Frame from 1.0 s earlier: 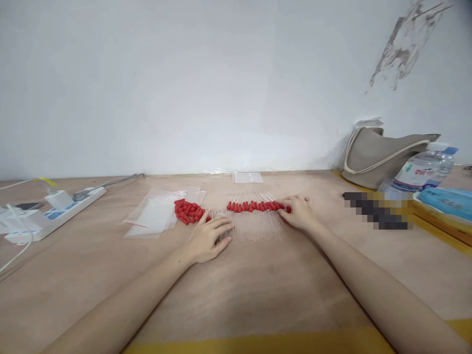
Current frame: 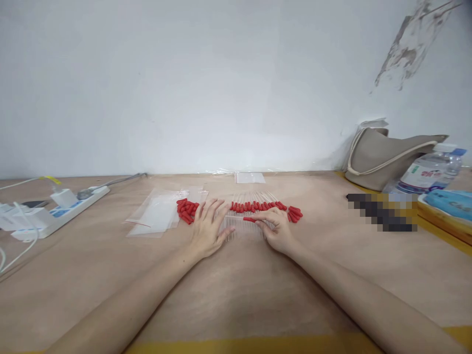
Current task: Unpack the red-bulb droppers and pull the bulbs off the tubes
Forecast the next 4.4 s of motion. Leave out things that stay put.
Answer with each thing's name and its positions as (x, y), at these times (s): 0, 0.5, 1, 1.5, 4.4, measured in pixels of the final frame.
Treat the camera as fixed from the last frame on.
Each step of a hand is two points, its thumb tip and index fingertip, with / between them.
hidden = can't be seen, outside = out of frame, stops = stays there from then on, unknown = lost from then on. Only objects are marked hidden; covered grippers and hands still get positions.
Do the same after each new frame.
red rubber bulb: (250, 219) (246, 230) (245, 234) (245, 235) hidden
clear glass dropper tube: (235, 217) (237, 229) (237, 233) (237, 235) hidden
red rubber bulb: (283, 207) (283, 207) (283, 207) (283, 207) (280, 194)
left hand: (232, 228)/(231, 206) (234, 231)/(239, 226) (232, 234)/(234, 234) (233, 233)/(230, 241) (236, 240)/(236, 220)
right hand: (257, 221)/(251, 218) (244, 233)/(242, 228) (246, 234)/(243, 233) (254, 234)/(241, 238) (275, 187)/(278, 191)

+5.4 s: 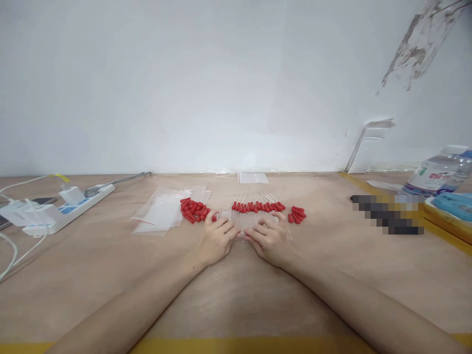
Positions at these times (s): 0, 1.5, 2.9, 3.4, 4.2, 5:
red rubber bulb: (246, 234) (308, 196) hidden hidden hidden hidden
clear glass dropper tube: (238, 233) (231, 216) hidden hidden hidden hidden
red rubber bulb: (282, 207) (282, 207) (284, 205) (278, 204) (246, 233) (274, 208)
clear glass dropper tube: hidden hidden hidden hidden (238, 231) (230, 219)
left hand: (239, 232)/(238, 234) (230, 226)/(235, 227) (235, 240)/(239, 227) (233, 236)/(239, 223) (236, 231)/(237, 231) (220, 223)/(225, 222)
right hand: (248, 235)/(246, 233) (304, 199)/(305, 197) (276, 205)/(280, 209) (277, 200)/(279, 206) (247, 233)/(246, 233) (274, 213)/(270, 208)

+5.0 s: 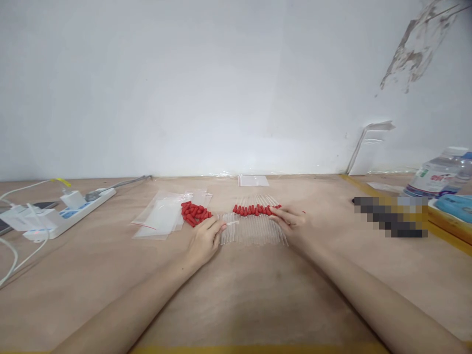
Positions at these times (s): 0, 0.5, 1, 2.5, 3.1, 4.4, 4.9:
red rubber bulb: (274, 211) (302, 203) (301, 211) hidden hidden hidden hidden
red rubber bulb: hidden (283, 209) (283, 209) (258, 203) (246, 232) (257, 236) (304, 199)
clear glass dropper tube: hidden hidden hidden (245, 196) (238, 231) (239, 236) (233, 213)
left hand: (221, 227)/(225, 226) (229, 227)/(236, 228) (245, 243)/(243, 230) (230, 227)/(233, 211) (237, 234)/(242, 232) (231, 236)/(228, 246) (225, 221)/(235, 214)
right hand: (275, 217)/(271, 211) (302, 206)/(305, 205) (300, 209)/(301, 209) (262, 207)/(256, 203) (246, 241)/(243, 232) (263, 235)/(253, 236) (304, 201)/(305, 195)

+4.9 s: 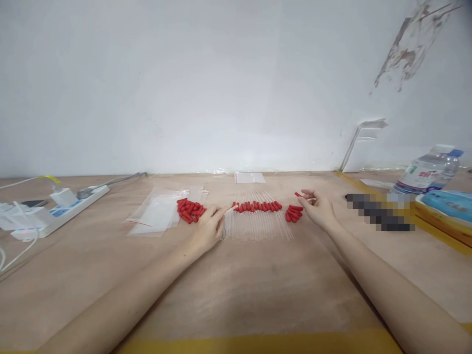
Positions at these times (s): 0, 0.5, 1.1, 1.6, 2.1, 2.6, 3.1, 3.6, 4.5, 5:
red rubber bulb: (299, 195) (294, 206) hidden hidden hidden hidden hidden hidden hidden hidden
clear glass dropper tube: (229, 209) (234, 220) hidden hidden hidden hidden hidden hidden hidden hidden
red rubber bulb: (279, 206) (279, 206) (279, 206) (279, 200) (251, 228) (248, 236) (251, 240) (292, 197) (294, 206) (296, 206)
clear glass dropper tube: hidden hidden hidden (271, 193) (241, 227) (240, 235) (242, 238) (231, 208) (242, 222) hidden
left hand: (221, 217)/(231, 210) (243, 230)/(242, 227) (230, 229)/(233, 219) (235, 233)/(240, 225) (235, 230)/(242, 220) (238, 235)/(236, 237) (237, 238)/(235, 243) (223, 220)/(233, 208) (253, 234)/(249, 224) (232, 230)/(235, 223)
right hand: (299, 197)/(301, 191) (295, 206)/(296, 209) (283, 198)/(286, 201) (277, 199)/(281, 201) (252, 229)/(249, 225) (248, 237)/(247, 235) (254, 236)/(249, 239) (292, 201)/(287, 191) (295, 203)/(298, 206) (300, 198)/(299, 202)

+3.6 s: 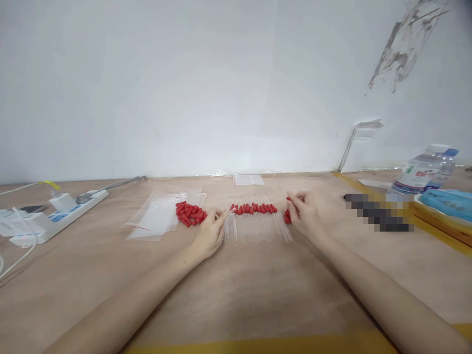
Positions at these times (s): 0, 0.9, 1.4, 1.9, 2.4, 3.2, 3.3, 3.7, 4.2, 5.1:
red rubber bulb: (290, 199) (293, 207) (294, 207) hidden hidden hidden hidden hidden hidden hidden
clear glass dropper tube: (229, 210) (241, 224) hidden hidden hidden hidden hidden hidden hidden hidden
red rubber bulb: (274, 208) (274, 208) (274, 208) (274, 208) (273, 200) (253, 231) (253, 234) (254, 233) (258, 233) (299, 199)
clear glass dropper tube: hidden hidden hidden hidden (266, 193) (245, 230) (245, 233) (245, 233) (248, 234) (243, 220)
left hand: (222, 222)/(231, 210) (252, 236)/(247, 226) (231, 233)/(234, 225) (241, 245)/(247, 230) (237, 240)/(242, 227) (245, 233)/(246, 231) (245, 233)/(244, 234) (245, 233)/(240, 238) (243, 233)/(237, 242) (244, 231)/(249, 228)
right hand: (290, 203)/(284, 193) (294, 205)/(297, 208) (298, 200)/(298, 203) (268, 202)/(273, 204) (269, 197)/(271, 197) (252, 233)/(251, 228) (253, 233)/(252, 231) (256, 232)/(254, 231) (260, 228)/(265, 235) (299, 199)/(301, 200)

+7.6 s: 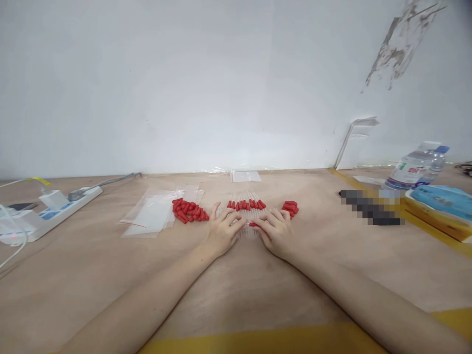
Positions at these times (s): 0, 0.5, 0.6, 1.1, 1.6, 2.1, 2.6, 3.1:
red rubber bulb: (254, 224) (253, 230) (252, 230) (254, 226) (256, 225) (289, 195) (292, 199) (292, 204)
clear glass dropper tube: (243, 223) (244, 227) (245, 228) (246, 226) (246, 225) (233, 205) (239, 216) (243, 223)
left hand: (244, 225)/(248, 221) (245, 225)/(244, 228) (244, 225)/(243, 228) (241, 224)/(239, 232) (243, 223)/(239, 234) (225, 213)/(233, 205) (236, 223)/(242, 226) (253, 238)/(248, 224)
right hand: (256, 225)/(254, 222) (253, 227)/(251, 226) (253, 227)/(252, 226) (259, 224)/(251, 227) (259, 222)/(259, 226) (290, 198)/(286, 194) (294, 197)/(294, 198) (296, 198)/(296, 200)

